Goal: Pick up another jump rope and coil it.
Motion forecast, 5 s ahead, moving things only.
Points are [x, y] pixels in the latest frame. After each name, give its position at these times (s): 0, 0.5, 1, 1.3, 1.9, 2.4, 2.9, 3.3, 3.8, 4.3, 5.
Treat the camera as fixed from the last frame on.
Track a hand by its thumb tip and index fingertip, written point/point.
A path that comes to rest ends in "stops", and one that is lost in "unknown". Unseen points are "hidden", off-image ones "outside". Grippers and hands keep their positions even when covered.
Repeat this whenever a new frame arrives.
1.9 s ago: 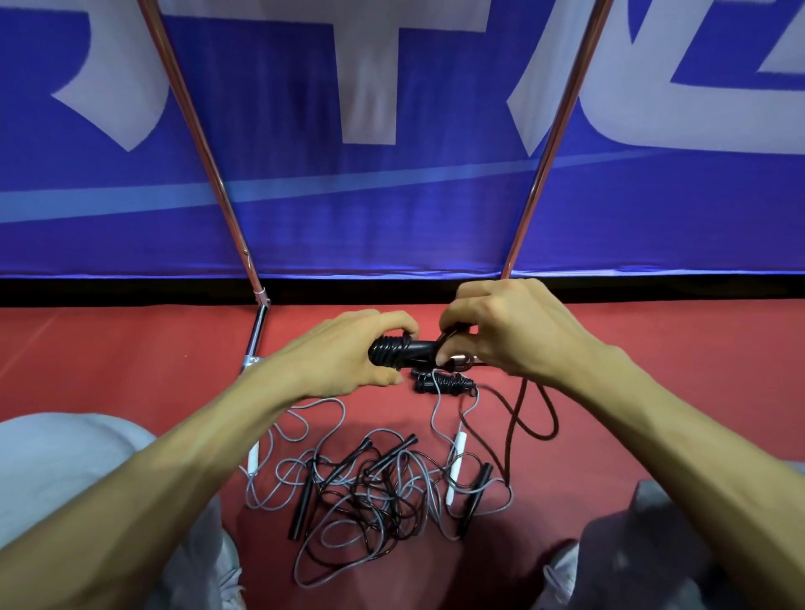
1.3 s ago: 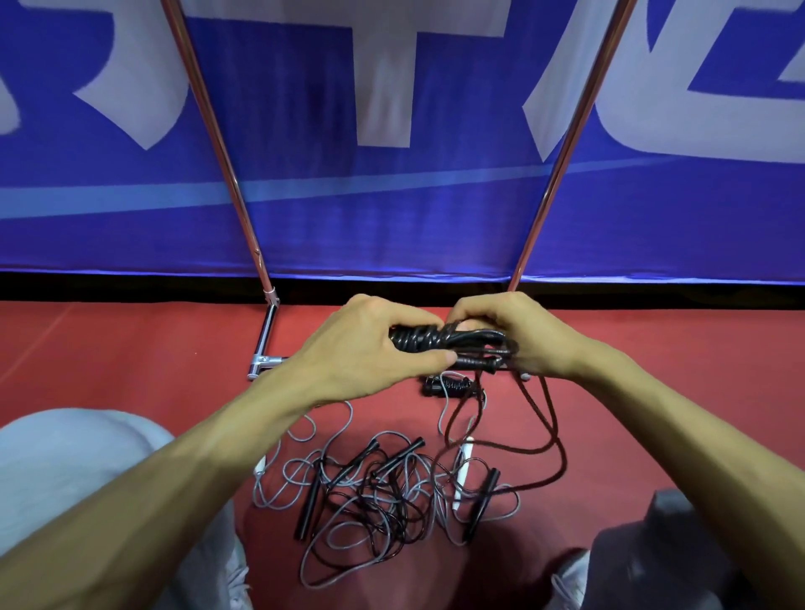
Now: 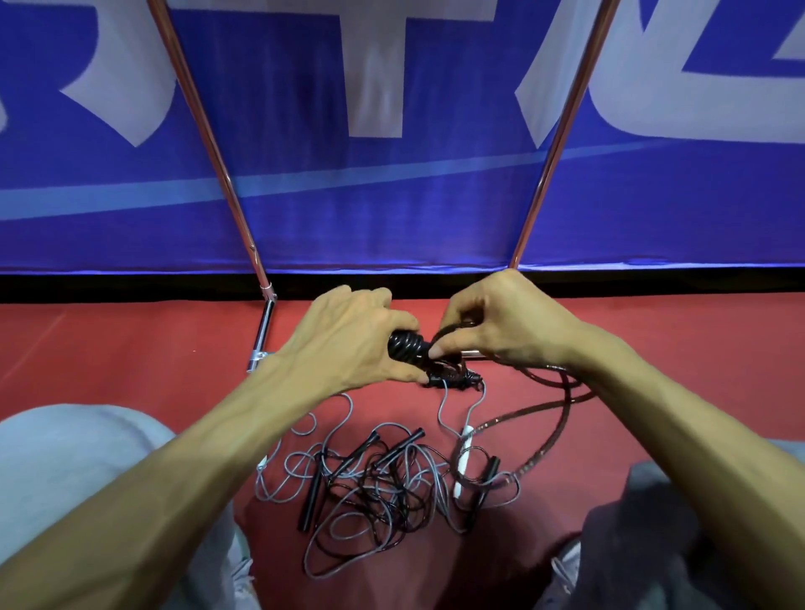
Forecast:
thick black jump rope: [407, 347] [404, 320] [376, 274] [363, 269] [388, 326] [407, 330] [391, 266] [389, 298] [399, 334] [405, 372] [415, 352]
left hand: [434, 374]/[422, 323] [436, 335]/[434, 319] [388, 247]/[410, 219] [387, 264]/[382, 266] [403, 338]/[407, 305] [443, 345]/[433, 320] [397, 266]/[387, 202] [418, 303]/[419, 270] [421, 346]/[430, 311] [421, 387]/[415, 352] [465, 377]/[445, 354]
right hand: [425, 355]/[443, 346] [444, 295]/[437, 300] [435, 296]/[440, 337] [413, 366]/[428, 371] [432, 342]/[426, 334] [448, 307]/[449, 312] [421, 323]/[429, 329] [426, 384]/[435, 368] [450, 352]/[439, 363] [436, 367]/[450, 352] [442, 339]/[440, 343]

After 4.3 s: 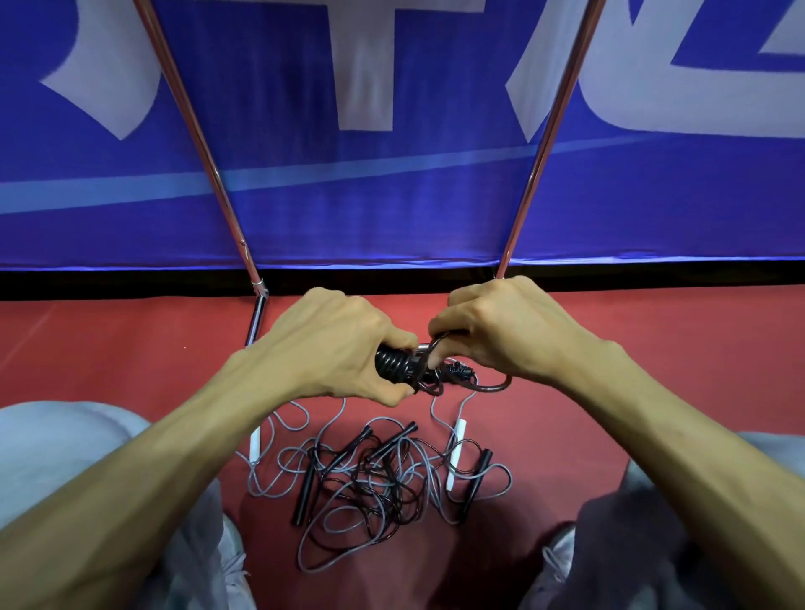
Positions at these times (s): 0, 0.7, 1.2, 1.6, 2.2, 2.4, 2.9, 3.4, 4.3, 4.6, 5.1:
thick black jump rope: [395, 365] [404, 345] [366, 291] [346, 280] [389, 316] [393, 320] [406, 355] [396, 294] [364, 303] [362, 322] [371, 326]
left hand: [411, 380]/[404, 345] [453, 369]/[434, 346] [380, 246]/[385, 281] [359, 235]/[360, 252] [405, 322]/[407, 292] [410, 329]/[412, 304] [444, 368]/[406, 349] [431, 298]/[421, 260] [394, 258]/[390, 271] [393, 263]/[402, 293] [398, 261]/[399, 307]
right hand: [425, 359]/[439, 344] [432, 331]/[429, 336] [401, 336]/[406, 320] [386, 337]/[387, 322] [440, 338]/[409, 335] [465, 319]/[425, 317] [427, 297]/[421, 297] [436, 291]/[431, 304] [431, 309]/[416, 283] [425, 333]/[403, 302] [429, 324]/[433, 292]

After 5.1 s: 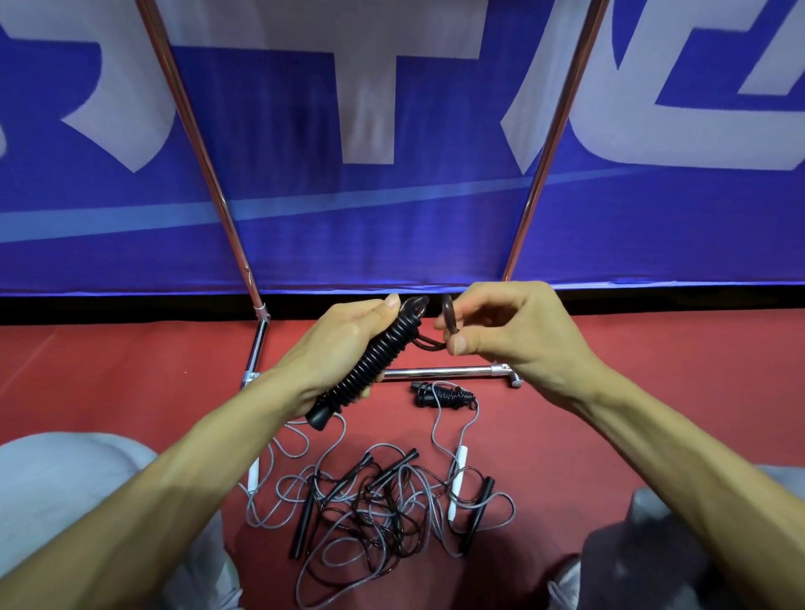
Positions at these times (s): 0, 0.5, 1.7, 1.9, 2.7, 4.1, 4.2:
thick black jump rope: [375, 357] [372, 354] [415, 367] [422, 380] [392, 383] [401, 349] [409, 354]
left hand: [401, 293]/[401, 337] [404, 287]/[398, 335] [436, 376]/[451, 313] [448, 390]/[460, 332] [434, 330]/[423, 335] [438, 359]/[416, 327] [442, 367]/[418, 335]
right hand: [431, 356]/[434, 325] [431, 343]/[456, 349] [442, 364]/[474, 381] [452, 373]/[482, 393] [473, 286]/[447, 303] [431, 308]/[418, 320] [432, 312]/[429, 328]

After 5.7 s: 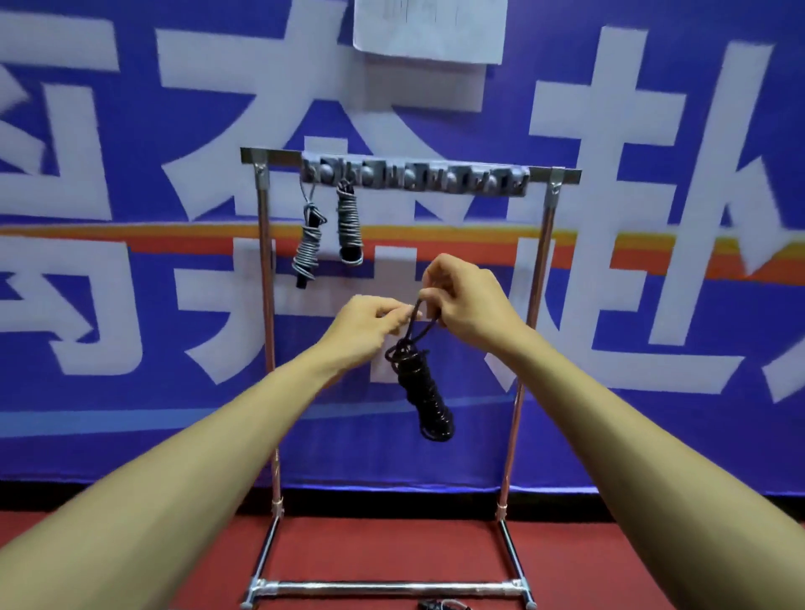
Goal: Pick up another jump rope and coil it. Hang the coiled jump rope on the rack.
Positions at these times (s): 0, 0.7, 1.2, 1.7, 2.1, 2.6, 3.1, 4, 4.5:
thick black jump rope: [421, 390] [391, 241] [396, 216] [396, 225] [396, 225] hidden hidden hidden hidden
gray jump rope with black handles: outside outside outside outside outside outside outside outside [478, 560]
left hand: [410, 309]/[424, 312] [389, 179]/[389, 184] [384, 167]/[386, 169] [385, 188]/[384, 186] [399, 253]/[402, 242] [433, 573]/[439, 562] outside outside [413, 543]/[430, 550]
right hand: [425, 289]/[427, 290] [409, 186]/[403, 174] [408, 186]/[391, 165] [423, 212]/[407, 209] [462, 301]/[445, 302] [476, 546]/[467, 549] outside outside [481, 542]/[486, 548]

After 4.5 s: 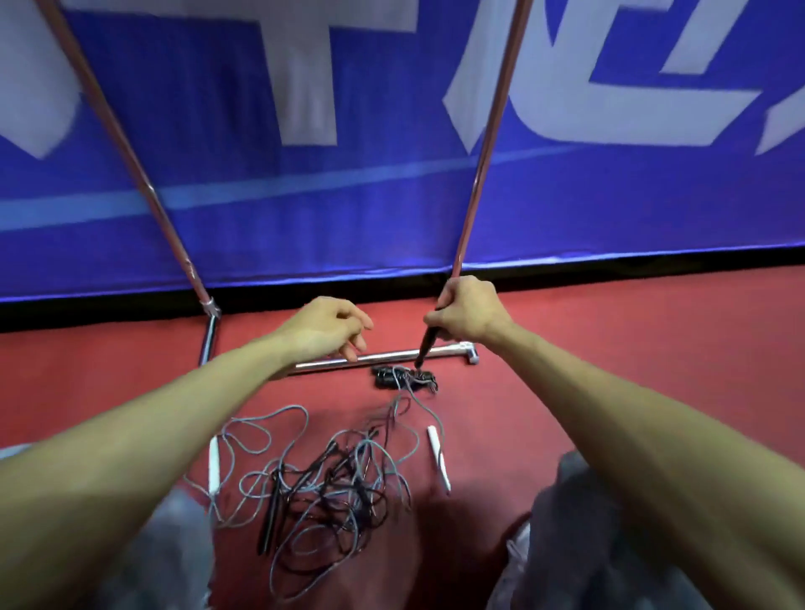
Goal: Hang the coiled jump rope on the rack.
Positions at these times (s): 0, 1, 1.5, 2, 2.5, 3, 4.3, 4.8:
gray jump rope with black handles: [430, 337] [292, 201] [263, 231] [356, 300] [329, 272] [244, 226] [271, 248] [234, 252]
left hand: [351, 327]/[372, 332] [308, 214]/[289, 229] [284, 246]/[294, 235] [393, 310]/[392, 304] [376, 265]/[368, 283] [279, 186]/[295, 204] [330, 231]/[317, 233] [263, 219]/[277, 232]
right hand: [434, 318]/[440, 323] [318, 315]/[338, 286] [366, 294]/[371, 297] [387, 217]/[393, 228] [401, 203]/[391, 235] [341, 377]/[340, 384] [348, 328]/[329, 325] [348, 297]/[346, 310]

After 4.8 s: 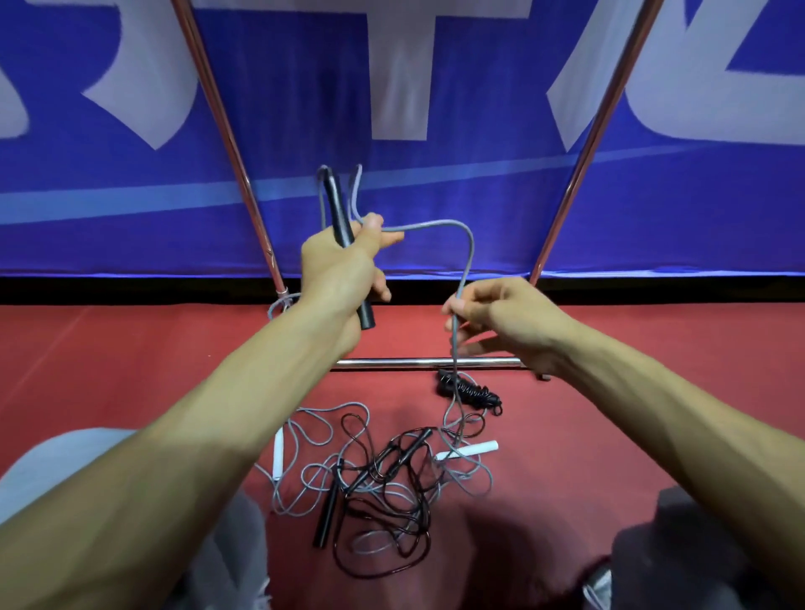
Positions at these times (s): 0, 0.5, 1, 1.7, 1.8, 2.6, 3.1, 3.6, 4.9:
gray jump rope with black handles: [348, 249] [453, 322] [397, 256] [379, 262] [409, 280] [404, 255] [357, 235] [433, 298] [369, 265]
left hand: [374, 216]/[385, 231] [492, 327]/[497, 323] [444, 244]/[439, 248] [411, 235]/[426, 246] [445, 274]/[459, 278] [449, 242]/[451, 253] [385, 194]/[403, 211] [478, 283]/[487, 304] [395, 224]/[409, 244]
right hand: [448, 304]/[445, 318] [527, 220]/[521, 225] [473, 325]/[440, 319] [474, 281]/[462, 282] [493, 257]/[481, 257] [474, 321]/[455, 315] [442, 336]/[438, 350] [532, 222]/[518, 227] [472, 276]/[466, 286]

